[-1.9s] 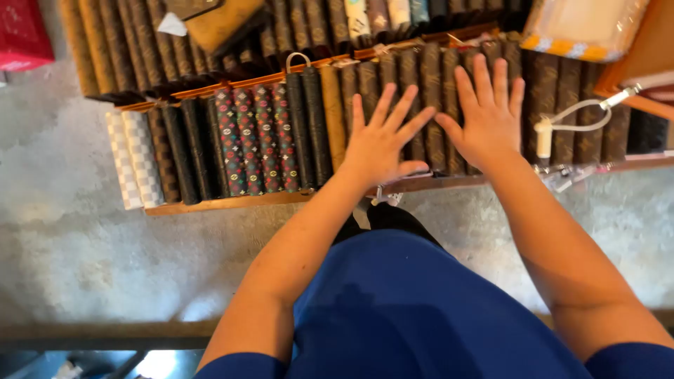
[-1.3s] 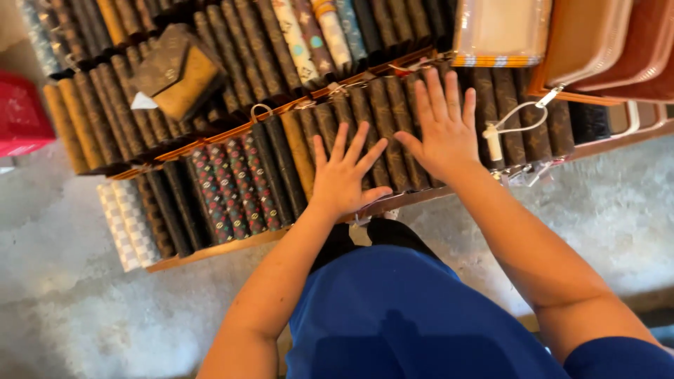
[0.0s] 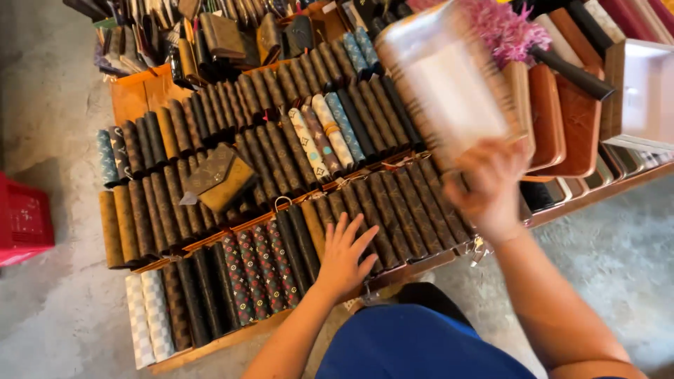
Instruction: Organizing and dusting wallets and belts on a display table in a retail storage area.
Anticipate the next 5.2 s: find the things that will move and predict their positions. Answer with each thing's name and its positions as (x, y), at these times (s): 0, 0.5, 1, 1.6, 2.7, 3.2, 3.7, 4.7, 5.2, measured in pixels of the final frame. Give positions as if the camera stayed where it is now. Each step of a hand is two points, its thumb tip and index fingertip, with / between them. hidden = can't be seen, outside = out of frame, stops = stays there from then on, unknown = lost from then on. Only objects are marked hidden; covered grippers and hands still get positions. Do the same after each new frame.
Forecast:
plaid-edged box lid: (451, 86) outside (671, 61) (671, 61) (671, 61) (671, 61) (671, 61) hidden hidden
pink fluffy duster: (505, 32) (505, 32) (419, 59) (582, 43) hidden hidden hidden (427, 182) (369, 205)
orange box of brown leather zip wallets: (553, 121) (553, 121) (452, 162) (462, 152) outside outside outside hidden hidden
left hand: (374, 256)/(375, 228) (462, 205)/(441, 175) (453, 178)/(411, 165) (437, 174)/(420, 147) outside (574, 197)/(609, 167) (382, 227)/(367, 202) (307, 257)/(288, 236) (295, 283)/(273, 263)
right hand: (451, 175)/(457, 156) (563, 64)/(576, 46) (459, 115)/(461, 87) (552, 157)/(553, 155) outside unknown

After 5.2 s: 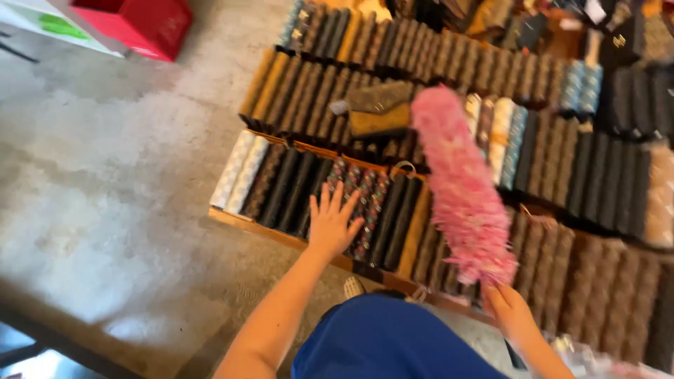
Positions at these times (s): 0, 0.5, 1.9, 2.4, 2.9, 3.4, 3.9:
pink fluffy duster: (465, 195) (408, 115) (486, 115) (584, 66) outside outside outside
left hand: (362, 220)/(356, 191) (280, 166)/(266, 148) (355, 136)/(364, 129) (436, 35)/(453, 47) outside outside outside
right hand: (491, 289)/(483, 296) (415, 236)/(408, 241) (467, 200)/(476, 212) (522, 160)/(508, 178) outside outside outside

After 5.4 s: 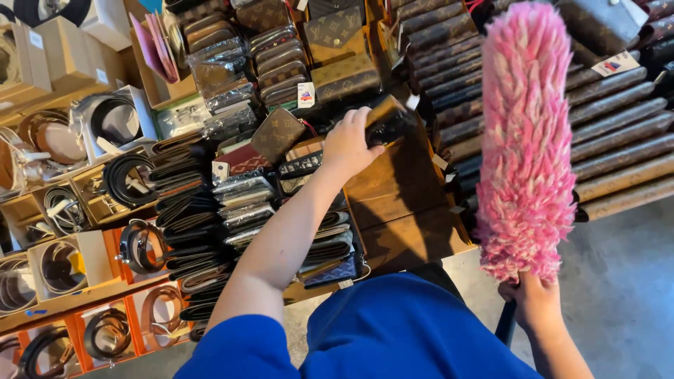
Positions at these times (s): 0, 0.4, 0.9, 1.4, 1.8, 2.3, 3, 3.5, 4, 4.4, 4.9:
pink fluffy duster: (526, 153) (594, 90) (612, 70) (625, 70) (629, 76) (636, 73) (599, 72) (382, 208) (326, 172) (417, 210) (392, 175)
mustard and glossy black wallet pair: (388, 119) (517, 99) (554, 105) stops
glossy black patent wallet: (363, 104) (363, 104) (363, 104) (462, 4) (552, 7) stops
brown and tan monogram wallet with tag: (345, 82) (345, 82) (345, 82) (384, 38) (482, 31) (477, 42) hidden hidden hidden hidden hidden
black embossed snap wallet: (380, 141) (380, 141) (380, 141) (380, 141) (380, 141) (401, 95) (495, 5) stops
orange box lid with yellow sticker: hidden hidden hidden hidden (504, 86) (504, 86) (389, 138) (288, 185) (180, 213) (173, 203) (223, 204)
left hand: (379, 148)/(366, 110) (530, 127)/(501, 118) (351, 120)/(364, 73) (460, 52)/(411, 11) (482, 53)/(459, 25) (395, 111)/(384, 85) (384, 162)/(377, 163) (300, 222)/(301, 213) (211, 235)/(218, 220) (224, 214)/(207, 197) (343, 265)/(345, 241)
right hand: (522, 264)/(517, 264) (583, 203)/(579, 198) (625, 193)/(617, 187) (626, 184)/(621, 178) (633, 186)/(628, 177) (629, 192)/(628, 175) (632, 197)/(623, 192) (476, 250)/(479, 229) (403, 229)/(411, 223) (446, 267)/(447, 270) (422, 237)/(423, 233)

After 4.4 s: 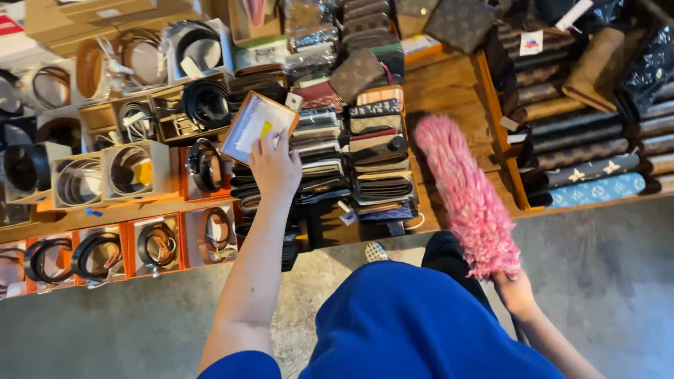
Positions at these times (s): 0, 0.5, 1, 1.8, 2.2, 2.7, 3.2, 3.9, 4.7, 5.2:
pink fluffy duster: (469, 200) (453, 161) (528, 261) (506, 217) (530, 196) (609, 152) (652, 150) (664, 135) outside outside
orange box lid with yellow sticker: (259, 130) (303, 145) stops
small dark brown monogram wallet: (461, 21) (461, 21) (461, 21) (461, 21) (461, 21) (480, 50) (498, 46) (489, 90) (488, 131) (488, 131)
monogram flap wallet in orange box: (416, 21) (416, 21) (416, 21) (416, 21) (416, 21) (427, 55) (437, 44) (437, 64) stops
left hand: (297, 153)/(288, 131) (403, 216)/(414, 187) (497, 262)/(507, 232) (461, 129)/(457, 84) (451, 70)/(456, 32) (445, 112)/(440, 91) (459, 96)/(455, 48) (463, 115)/(464, 86) (480, 58)/(470, 48) (479, 54)/(468, 49)
right hand: (492, 260)/(491, 266) (471, 226)/(471, 225) (567, 336)/(561, 332) (554, 286)/(546, 279) (545, 287)/(543, 279) (583, 275)/(582, 271) (655, 273)/(651, 267) (619, 255)/(615, 256) (658, 242)/(653, 238) unknown

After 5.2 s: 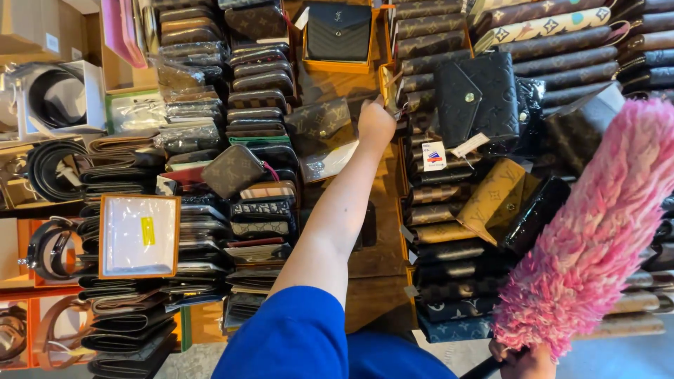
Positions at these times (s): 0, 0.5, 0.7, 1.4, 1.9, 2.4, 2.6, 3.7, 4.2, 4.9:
pink fluffy duster: (596, 245) (606, 252) (647, 241) outside outside outside outside hidden hidden hidden
glossy black patent wallet: (530, 107) (530, 107) (530, 107) (503, 118) (513, 121) (524, 124) (668, 137) hidden hidden hidden
black embossed snap wallet: (476, 100) (476, 100) (476, 115) (439, 124) (436, 133) (436, 128) (571, 133) (557, 138) stops
large brown monogram snap wallet: (582, 126) (582, 126) (582, 126) (582, 126) (594, 141) outside outside hidden hidden hidden
orange tray of brown monogram wallets: (430, 42) (430, 42) (430, 42) (430, 42) (430, 42) (430, 42) (430, 42) (420, 68) (415, 61) (412, 71)
left hand: (390, 109)/(382, 98) (452, 111)/(432, 68) (481, 112)/(423, 84) (407, 122)/(410, 108) (401, 128)/(407, 117) (413, 127)/(420, 108) (549, 114)/(549, 114) (377, 127)/(372, 109) stops

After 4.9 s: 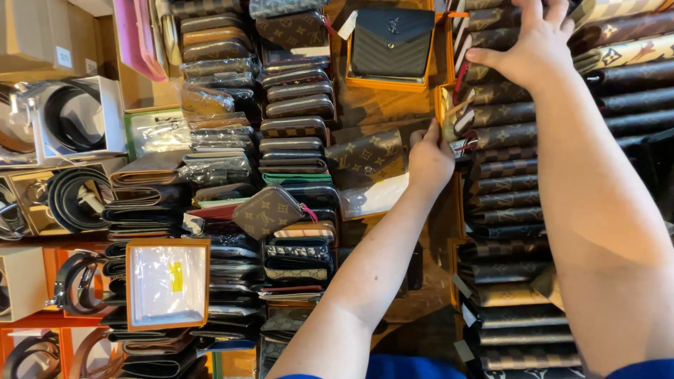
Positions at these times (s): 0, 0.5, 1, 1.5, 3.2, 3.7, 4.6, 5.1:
orange tray of brown monogram wallets: (500, 84) (498, 88) (518, 100) (516, 94) (504, 96) (481, 86) (524, 68) (524, 68)
left hand: (444, 143)/(434, 120) (444, 142)/(434, 119) (440, 141)/(433, 119) (440, 141)/(432, 119) (440, 143)/(430, 118) (419, 124)/(411, 111) (499, 182)/(490, 140) (477, 301)/(448, 255)
right hand: (474, 56)/outside (472, 45)/(527, 9) (554, 114)/(557, 84) (545, 129)/(538, 99) unknown

